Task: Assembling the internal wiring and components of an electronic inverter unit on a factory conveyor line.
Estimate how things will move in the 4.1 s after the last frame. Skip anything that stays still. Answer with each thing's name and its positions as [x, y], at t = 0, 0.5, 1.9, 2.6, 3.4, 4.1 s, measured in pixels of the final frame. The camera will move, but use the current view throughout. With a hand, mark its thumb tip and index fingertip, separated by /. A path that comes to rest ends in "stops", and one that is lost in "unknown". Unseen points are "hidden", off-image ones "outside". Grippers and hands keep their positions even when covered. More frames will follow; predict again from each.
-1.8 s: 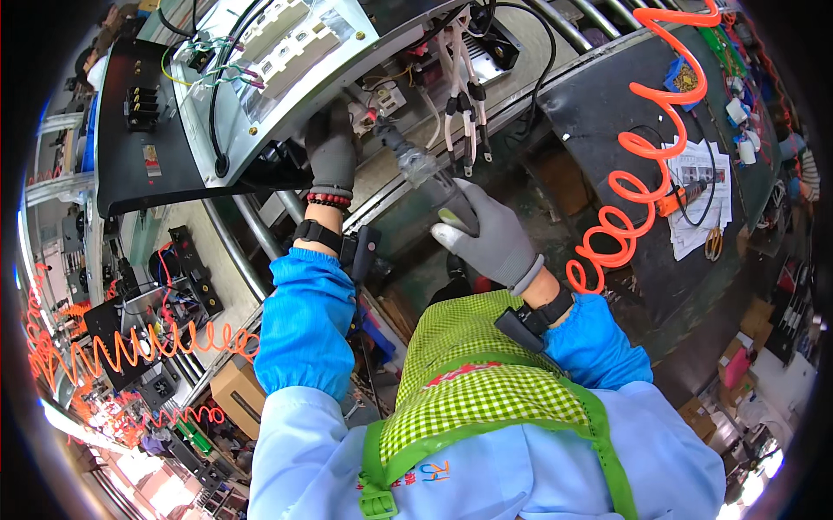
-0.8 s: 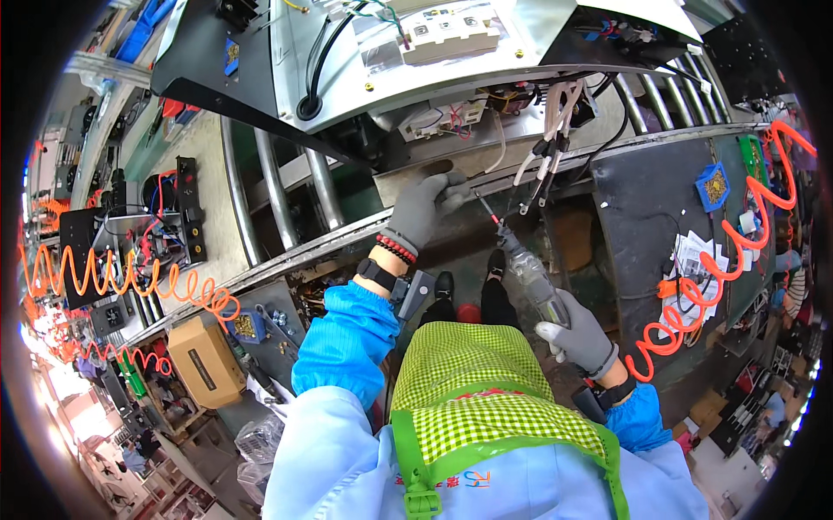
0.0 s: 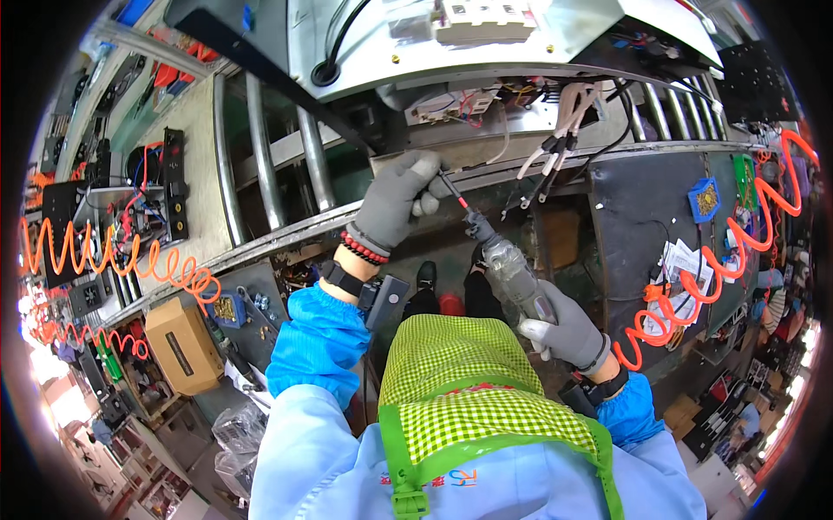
gray pneumatic screwdriver: [512, 273] [523, 218] [525, 216] [516, 218] [599, 208] [589, 197]
left hand: [430, 155]/[445, 167] [475, 93]/[485, 102] [462, 94]/[467, 102] [449, 107]/[450, 103] [635, 241]/[635, 237] [628, 240]/[623, 232]
right hand: [521, 329]/[518, 291] [520, 277]/[520, 246] [530, 260]/[516, 257] [517, 290]/[509, 269] [625, 262]/[626, 233] [616, 225]/[614, 200]

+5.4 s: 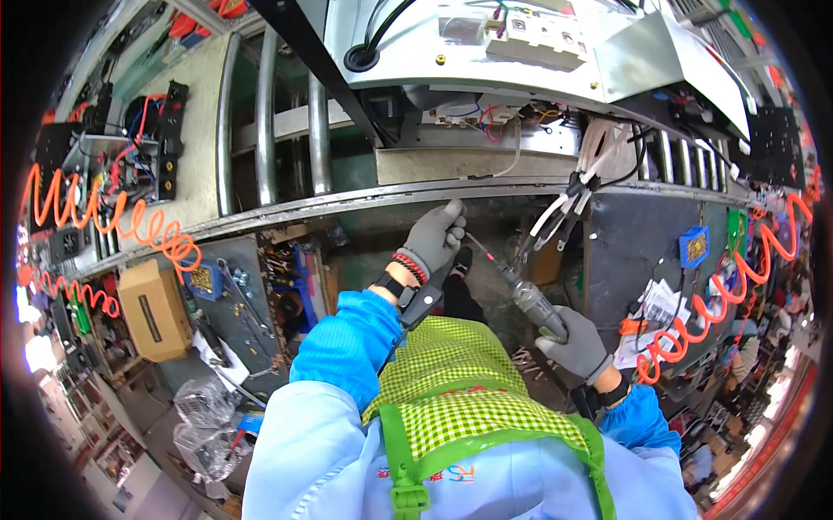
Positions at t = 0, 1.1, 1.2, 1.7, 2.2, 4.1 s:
gray pneumatic screwdriver: [531, 302] [496, 290] [498, 275] [499, 227] [493, 226] [518, 291]
left hand: [452, 201]/[463, 209] [468, 130]/[461, 148] [475, 112]/[474, 132] [473, 93]/[482, 99] [468, 94]/[479, 101] [472, 95]/[473, 89]
right hand: [541, 342]/[548, 311] [482, 346]/[489, 317] [482, 331]/[482, 312] [479, 281]/[483, 266] [473, 274]/[492, 253] [500, 347]/[507, 317]

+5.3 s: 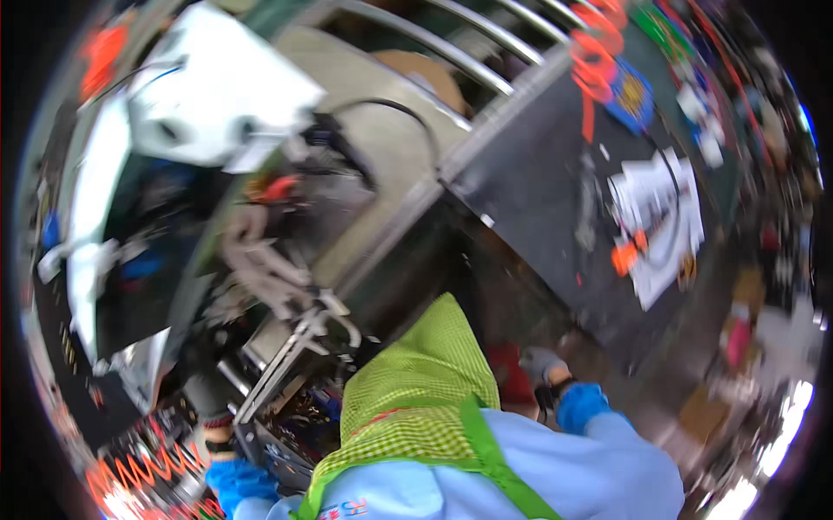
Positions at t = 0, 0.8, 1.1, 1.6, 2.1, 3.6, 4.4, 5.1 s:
thick black cable: [410, 114] [410, 114] [410, 114] [325, 187] [362, 375] [299, 197] [254, 204] [275, 215]
left hand: [205, 353]/[197, 334] [175, 358]/[175, 343] [184, 357]/[182, 350] [214, 421]/[190, 398] [379, 410]/[319, 391] [302, 249]/[284, 239] [282, 264]/[257, 252] [296, 231]/[290, 224]
right hand: [520, 364]/[524, 357] [493, 336]/[486, 340] [448, 255]/[441, 247] [348, 199]/[358, 187] [309, 277]/[286, 241] [328, 251]/[327, 247] [300, 200]/[300, 192] [327, 163]/[318, 135]

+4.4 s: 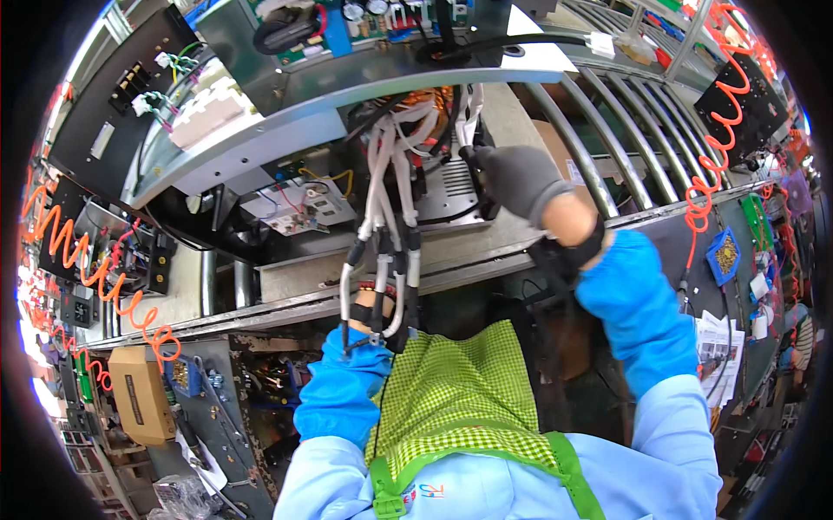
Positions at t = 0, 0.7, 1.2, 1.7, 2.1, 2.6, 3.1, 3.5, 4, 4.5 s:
thick black cable: [456, 136] [452, 165] [450, 186] [457, 178] [444, 203] [444, 203] [450, 188] [458, 180] [467, 157] [459, 170]
short white sleeved cable bundle: [469, 117] [469, 117] [496, 103] [506, 132] [473, 139] [484, 127] [493, 176] [481, 117] hidden hidden
left hand: [402, 218]/[389, 189] [454, 195]/[448, 187] [448, 205]/[440, 199] [466, 215]/[454, 191] [509, 230]/[520, 224] [532, 222]/[536, 232] [486, 186]/[478, 178] [493, 188]/[487, 184] [493, 321]/[490, 294] [227, 398]/[219, 382]
right hand: [496, 165]/[495, 163] [518, 163]/[519, 141] [511, 124]/[519, 120] [538, 154]/[519, 167] [480, 164]/[468, 168] [471, 141]/[477, 158] [493, 71]/[480, 95] [481, 150]/[473, 140] [482, 148]/[480, 137] [473, 152]/[478, 143]

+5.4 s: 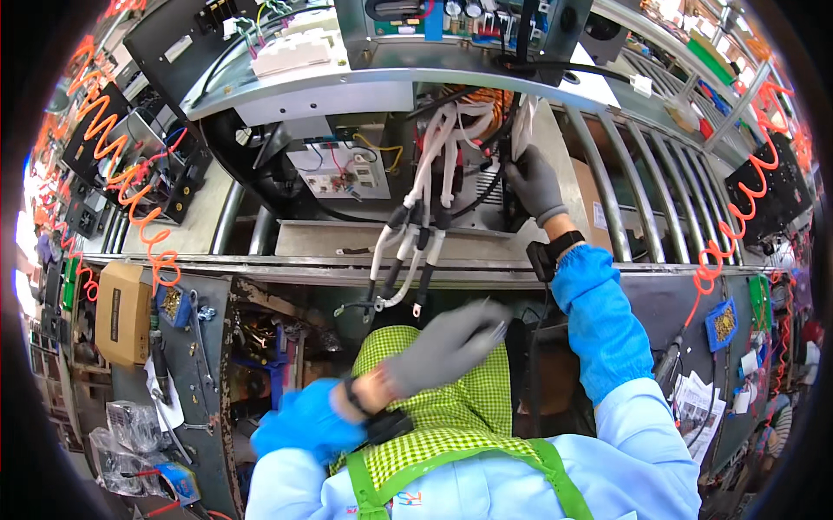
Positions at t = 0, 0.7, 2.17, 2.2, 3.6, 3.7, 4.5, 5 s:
thick black cable: [479, 199] [469, 192] [477, 186] [479, 185] hidden hidden [477, 173] [472, 190]
left hand: [487, 328]/[493, 317] [501, 193]/[499, 189] [505, 197]/[508, 192] [507, 198]/[510, 193] [478, 201]/[478, 199] [485, 191]/[489, 190] [508, 200]/[508, 203] [500, 201]/[499, 199]
right hand: [510, 166]/[519, 158] [512, 166]/[520, 154] [512, 170]/[525, 150] [514, 171]/[528, 150] [492, 448]/[472, 448] [497, 436]/[477, 437] [394, 396]/[389, 374] [341, 397]/[335, 389]

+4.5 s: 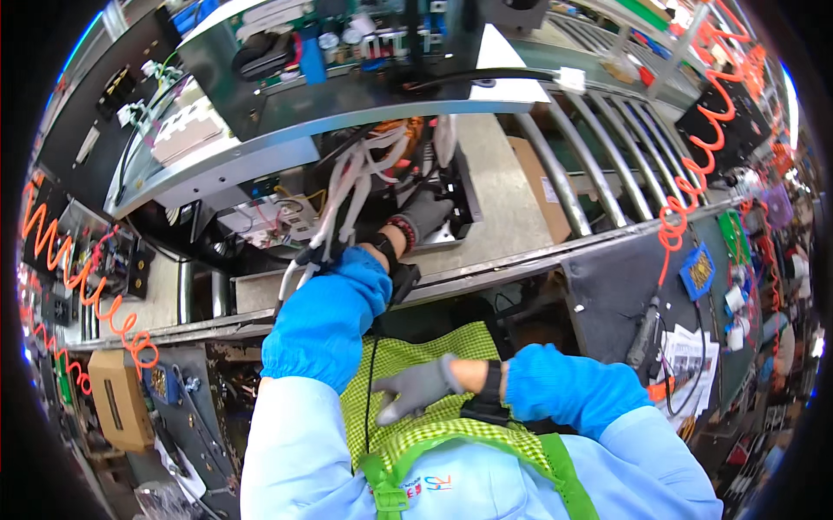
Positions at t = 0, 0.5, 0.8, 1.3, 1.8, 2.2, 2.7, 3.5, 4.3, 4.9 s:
thick black cable: [414, 182] [412, 198] [410, 211] [419, 192] hidden hidden hidden hidden [411, 213] [403, 219]
silver ratchet wrench: [195, 409] [195, 409] [195, 409] [195, 409] [195, 409] [195, 409] [181, 395] [146, 349] [451, 220] [443, 209]
left hand: [451, 201]/[452, 205] [444, 203]/[442, 201] [440, 192]/[445, 200] [446, 197]/[446, 201] [465, 184]/[470, 182] [466, 182]/[464, 172] [215, 398]/[216, 391] [202, 429]/[194, 398] [473, 232]/[471, 244] [465, 239]/[461, 248]
right hand: [382, 427]/[374, 403] [334, 441]/[328, 433] [436, 375]/[431, 364] [441, 170]/[452, 158] [450, 168]/[462, 161] [457, 164]/[460, 156] [458, 162]/[460, 150] [446, 168]/[454, 159] [439, 174]/[451, 166] [438, 174]/[449, 163]

